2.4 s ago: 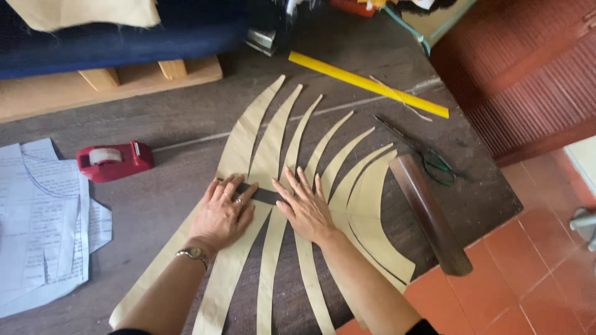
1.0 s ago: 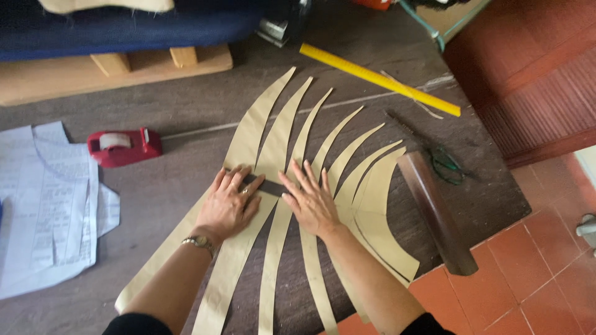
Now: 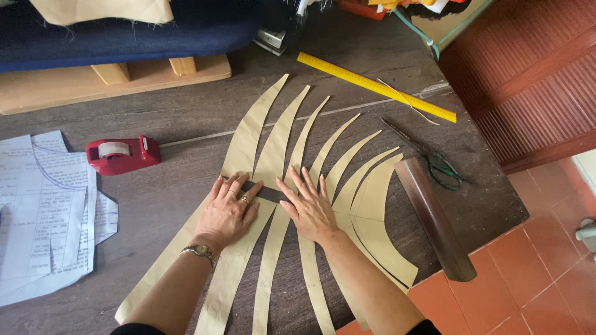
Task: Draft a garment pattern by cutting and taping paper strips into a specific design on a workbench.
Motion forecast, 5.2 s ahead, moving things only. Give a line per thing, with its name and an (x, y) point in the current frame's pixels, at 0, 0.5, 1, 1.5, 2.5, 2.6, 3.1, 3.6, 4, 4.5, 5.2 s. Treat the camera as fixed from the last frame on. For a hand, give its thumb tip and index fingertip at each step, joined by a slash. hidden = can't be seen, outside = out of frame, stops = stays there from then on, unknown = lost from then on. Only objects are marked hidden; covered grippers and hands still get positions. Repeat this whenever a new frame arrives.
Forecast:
right hand: (282, 202)/(276, 179) (282, 202)/(275, 179) (282, 202)/(275, 180) (279, 203)/(275, 182) (283, 202)/(276, 178) (282, 202)/(276, 178) (282, 203)/(276, 178) (281, 204)/(274, 182) (304, 205)/(301, 188) (284, 288)/(266, 281) (278, 219)/(282, 192)

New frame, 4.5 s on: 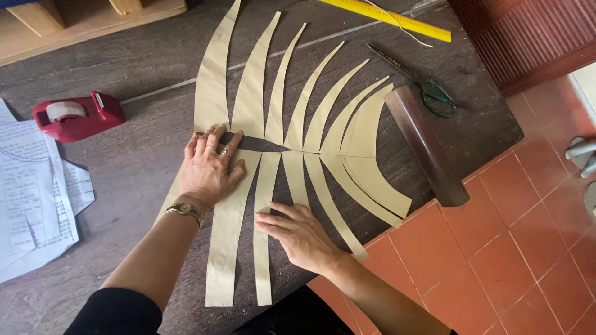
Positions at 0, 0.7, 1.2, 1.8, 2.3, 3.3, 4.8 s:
right hand: (278, 232)/(258, 228) (263, 167)/(263, 138) (262, 170)/(261, 139) stops

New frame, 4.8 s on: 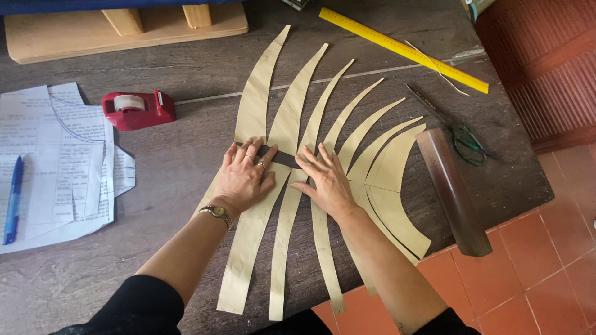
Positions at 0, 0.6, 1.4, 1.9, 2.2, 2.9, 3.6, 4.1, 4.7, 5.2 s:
left hand: (273, 175)/(278, 147) (273, 174)/(280, 146) (273, 172)/(279, 147) (252, 158)/(258, 141) (235, 152)/(240, 138) (231, 155)/(238, 135) (230, 156)/(239, 147) (232, 156)/(239, 149) (230, 158)/(239, 150) (232, 157)/(241, 145)
right hand: (290, 185)/(296, 158) (292, 185)/(296, 157) (294, 184)/(294, 156) (295, 183)/(295, 157) (295, 183)/(293, 157) (294, 183)/(294, 157) (295, 183)/(294, 157) (316, 183)/(316, 160) (291, 236)/(260, 231) (274, 244)/(252, 232)

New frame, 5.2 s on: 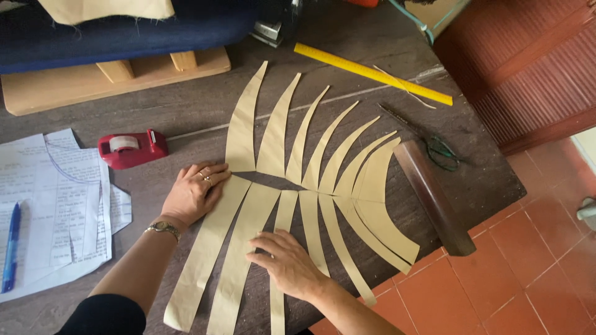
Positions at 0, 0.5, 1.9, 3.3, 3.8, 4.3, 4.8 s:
right hand: (269, 266)/(247, 256) (269, 262)/(246, 256) (266, 265)/(246, 258) (267, 265)/(248, 258) (265, 264)/(249, 258) (330, 226)/(314, 218) (293, 272)/(278, 264)

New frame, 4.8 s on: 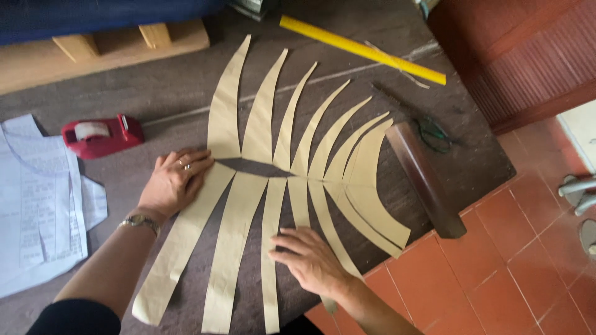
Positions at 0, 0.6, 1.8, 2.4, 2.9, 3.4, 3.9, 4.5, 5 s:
dark wooden block: (426, 180) (426, 180) (426, 180) (426, 180) (426, 180) (422, 175) (418, 169) (334, 146) (288, 162)
right hand: (284, 261)/(269, 254) (283, 260)/(270, 253) (219, 180)/(210, 166) (221, 179)/(210, 165) (222, 179)/(214, 161) (421, 181)/(444, 166) (409, 181)/(432, 169) (335, 168)/(348, 141) (283, 176)/(285, 149)

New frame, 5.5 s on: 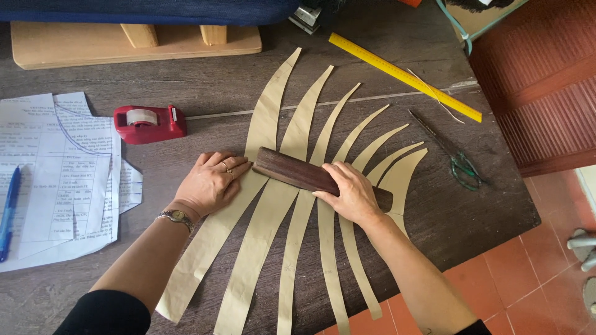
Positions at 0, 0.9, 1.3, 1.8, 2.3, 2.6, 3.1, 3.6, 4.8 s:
piece of clear tape: hidden hidden hidden hidden hidden hidden (159, 114) (196, 115) (223, 136)
left hand: (236, 180)/(246, 169) (232, 175)/(241, 164) (232, 175)/(240, 166) (216, 181)/(227, 167) (130, 202)/(136, 186) (144, 145)/(128, 107) (148, 144)/(140, 110) (147, 141)/(137, 106) (214, 142)/(218, 138)
right hand: (317, 192)/(322, 167) (313, 194)/(320, 167) (313, 194)/(320, 166) (311, 189)/(320, 163) (204, 121)/(198, 116) (165, 110)/(163, 109) (162, 115)/(172, 113) (205, 109)/(208, 111) (227, 131)/(227, 126)

